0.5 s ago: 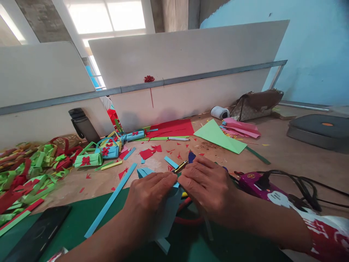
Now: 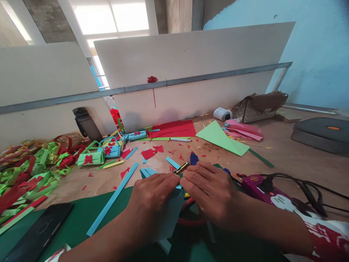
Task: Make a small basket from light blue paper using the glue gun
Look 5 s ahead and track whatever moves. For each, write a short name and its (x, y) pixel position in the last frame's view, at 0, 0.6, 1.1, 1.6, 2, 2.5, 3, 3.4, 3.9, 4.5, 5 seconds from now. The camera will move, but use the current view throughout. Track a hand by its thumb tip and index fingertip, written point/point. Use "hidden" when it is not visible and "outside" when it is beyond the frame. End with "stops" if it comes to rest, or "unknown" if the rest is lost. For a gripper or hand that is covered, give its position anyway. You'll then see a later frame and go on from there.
folded light blue paper: (171, 210) (165, 194) (165, 193) (164, 190) (168, 195) (166, 192) (165, 198) (169, 201) (170, 206) (169, 207) (169, 210)
left hand: (178, 189)/(183, 188) (157, 166)/(159, 169) (155, 164)/(158, 167) (151, 162)/(157, 159) (157, 172)/(169, 150) (159, 169)/(170, 165) (162, 172)/(173, 170) (169, 177)/(177, 173) (172, 184)/(182, 180) (174, 185)/(180, 183) (176, 190)/(182, 181)
right hand: (191, 188)/(181, 186) (197, 193)/(184, 186) (195, 197)/(186, 191) (196, 198)/(184, 190) (196, 198)/(184, 187) (200, 200)/(185, 190) (191, 182)/(178, 175) (199, 185)/(183, 182) (198, 187)/(184, 184) (194, 191)/(183, 186) (198, 188)/(185, 189)

